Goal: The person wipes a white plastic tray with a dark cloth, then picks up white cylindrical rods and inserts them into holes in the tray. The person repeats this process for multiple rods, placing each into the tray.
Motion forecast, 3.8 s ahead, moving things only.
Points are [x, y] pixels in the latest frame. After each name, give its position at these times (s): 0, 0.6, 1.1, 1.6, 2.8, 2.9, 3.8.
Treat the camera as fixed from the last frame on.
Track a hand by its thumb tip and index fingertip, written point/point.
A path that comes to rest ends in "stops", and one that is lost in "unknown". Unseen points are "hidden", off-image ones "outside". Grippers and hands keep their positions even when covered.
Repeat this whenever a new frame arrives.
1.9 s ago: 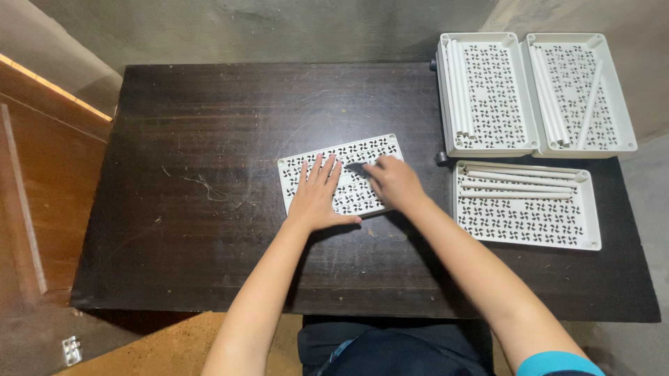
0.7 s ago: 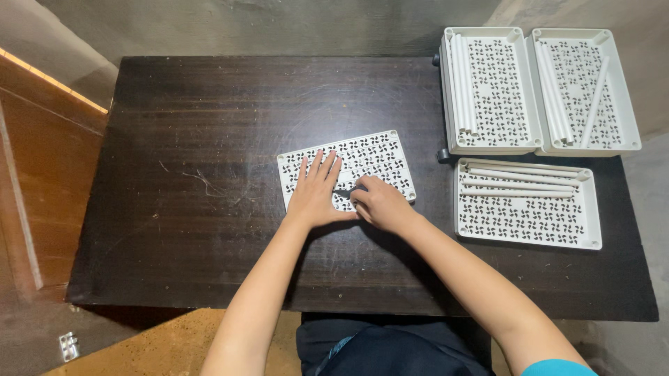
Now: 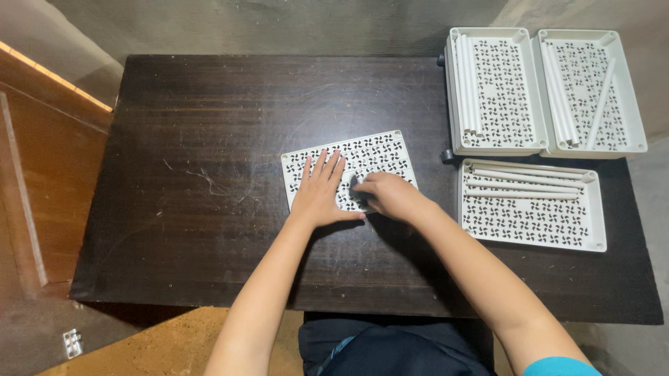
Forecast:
white perforated plastic tray: [350, 175] [348, 177] [348, 177] [347, 174] [351, 171] [351, 170] [351, 154]
dark cloth: [361, 192] [361, 182] [384, 170] [419, 171] [438, 176] stops
left hand: [362, 221]/[340, 157] [363, 220]/[339, 158] [360, 223]/[338, 161] [361, 221]/[337, 158] [357, 210]/[341, 152] [359, 205]/[343, 154] [356, 200]/[366, 183]
right hand: [374, 205]/[360, 189] [373, 198]/[356, 183] [393, 187]/[384, 167] [417, 182]/[411, 162] [369, 208]/[360, 184] [369, 196]/[358, 176] [362, 115]/[357, 103]

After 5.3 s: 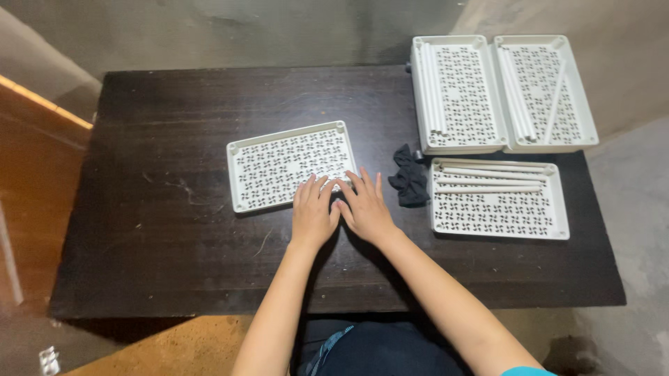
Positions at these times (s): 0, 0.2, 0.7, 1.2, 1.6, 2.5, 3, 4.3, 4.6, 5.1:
dark cloth: [409, 176] [409, 176] [409, 176] [409, 176] [409, 176] [401, 185] [372, 200] [385, 197] [365, 203] [365, 199]
white cylindrical rod: [488, 189] [488, 189] [488, 189] [478, 191] [412, 182] [344, 193] [353, 205] [362, 202] [371, 201] [373, 199]
left hand: [336, 204]/[333, 181] [373, 201]/[372, 179] [454, 193]/[455, 182] [442, 186]/[445, 181] [401, 185]/[402, 174] [349, 198]/[349, 185] [363, 207]/[361, 197] [367, 204]/[365, 200] [368, 205]/[360, 207] [368, 201]/[363, 201]
right hand: [338, 205]/[339, 181] [375, 201]/[378, 180] [467, 198]/[471, 182] [473, 193]/[474, 178] [456, 188]/[454, 175] [409, 190]/[415, 179] [386, 203]/[375, 181] [394, 200]/[386, 183] [375, 207]/[367, 192] [375, 203]/[370, 188]

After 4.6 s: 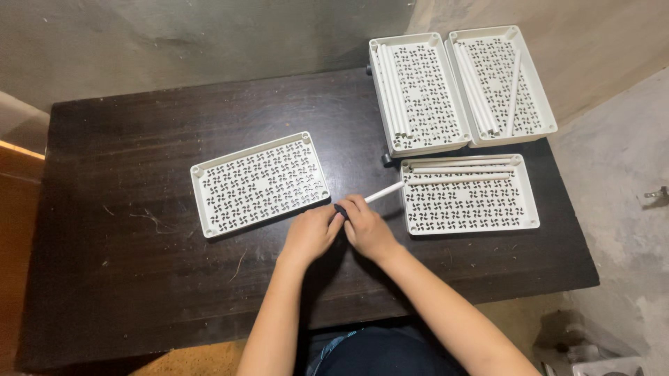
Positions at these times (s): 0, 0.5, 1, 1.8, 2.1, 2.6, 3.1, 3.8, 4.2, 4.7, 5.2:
dark cloth: [342, 212] [341, 208] [333, 209] [355, 200] [367, 197] [371, 194] [362, 207] [346, 223] [359, 223] [365, 218] [365, 214]
white cylindrical rod: [350, 208] [350, 206] [344, 207] [334, 207] [326, 208] [333, 212] [337, 210] [349, 220] [344, 218] [349, 217] [344, 213]
left hand: [343, 214]/[337, 216] [343, 211]/[339, 211] [336, 215]/[331, 208] [331, 213]/[324, 209] [324, 213]/[317, 210] [334, 217]/[331, 208] [331, 219]/[325, 213] [340, 225]/[336, 219] [336, 224]/[334, 212] [337, 224]/[336, 213] [328, 220]/[328, 208]
right hand: [351, 216]/[342, 201] [351, 212]/[345, 197] [341, 226]/[335, 201] [358, 209]/[350, 187] [370, 196]/[365, 175] [379, 199]/[368, 177] [369, 205]/[366, 189] [353, 231]/[346, 207] [379, 218]/[374, 201] [378, 219]/[375, 203] [383, 213]/[377, 197]

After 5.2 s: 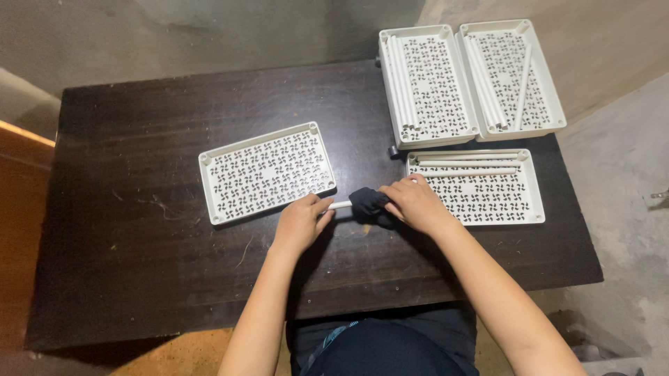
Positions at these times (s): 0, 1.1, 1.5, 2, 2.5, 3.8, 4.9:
dark cloth: [369, 205] [353, 220] [344, 218] [318, 208] hidden hidden hidden
white cylindrical rod: [348, 204] [367, 207] [363, 204] [365, 207] [368, 203] [368, 192] [333, 204]
left hand: [331, 211]/[332, 199] [351, 218]/[343, 208] [354, 214]/[342, 208] [365, 214]/[355, 207] [348, 210]/[339, 207] [348, 194]/[340, 193] [364, 203]/[358, 199]
right hand: [386, 205]/[381, 189] [394, 209]/[397, 200] [379, 207]/[385, 197] [369, 212]/[372, 201] [390, 207]/[394, 198] [385, 198]/[392, 192] [374, 208]/[375, 198]

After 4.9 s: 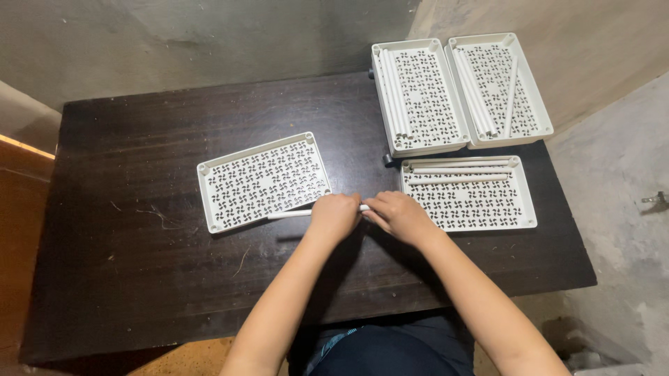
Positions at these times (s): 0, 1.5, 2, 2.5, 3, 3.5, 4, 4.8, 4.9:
dark cloth: hidden hidden [369, 210] [362, 198] [356, 202] [375, 198] [377, 192] [373, 211] [371, 214]
white cylindrical rod: [327, 211] [308, 212] [307, 207] [315, 201] [339, 196] [344, 193] [345, 196] [342, 197] [339, 198]
left hand: [358, 209]/[351, 205] [369, 211]/[345, 213] [377, 204]/[371, 158] [369, 212]/[356, 175] [349, 200]/[329, 198] [331, 200]/[314, 198] [328, 204]/[326, 190] [319, 199]/[324, 191] [318, 201]/[322, 192]
right hand: [367, 214]/[368, 204] [382, 210]/[378, 203] [374, 210]/[367, 182] [371, 198]/[368, 192] [366, 205]/[363, 188] [389, 194]/[398, 189] [378, 199]/[379, 183] [368, 205]/[394, 206] [366, 207]/[393, 208]

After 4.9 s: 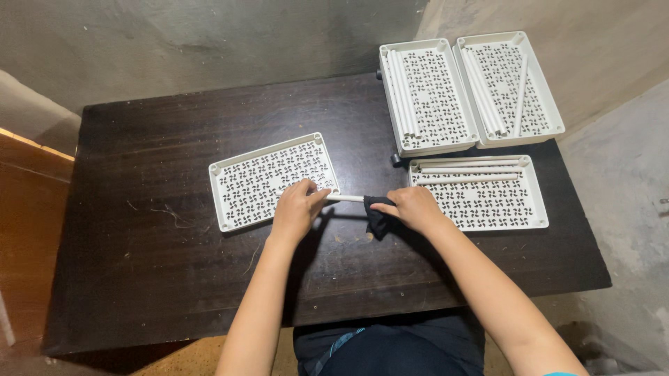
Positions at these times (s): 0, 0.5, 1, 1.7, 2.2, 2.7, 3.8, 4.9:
dark cloth: [378, 213] [380, 210] [380, 206] [382, 184] stops
white cylindrical rod: [347, 197] [349, 199] [346, 196] [355, 159] [345, 164] [334, 167] [335, 174] [335, 175]
left hand: [326, 200]/[330, 191] [326, 208]/[328, 198] [325, 206]/[325, 195] [341, 189]/[340, 175] [339, 202]/[335, 184] [337, 195]/[334, 188] [338, 197]/[333, 189] [334, 194]/[335, 188]
right hand: [374, 207]/[401, 208] [375, 201]/[404, 207] [381, 194]/[393, 201] [346, 181]/[349, 165] [342, 172]/[343, 160] [334, 179]/[330, 165] [317, 172]/[332, 185] [324, 177]/[329, 173]

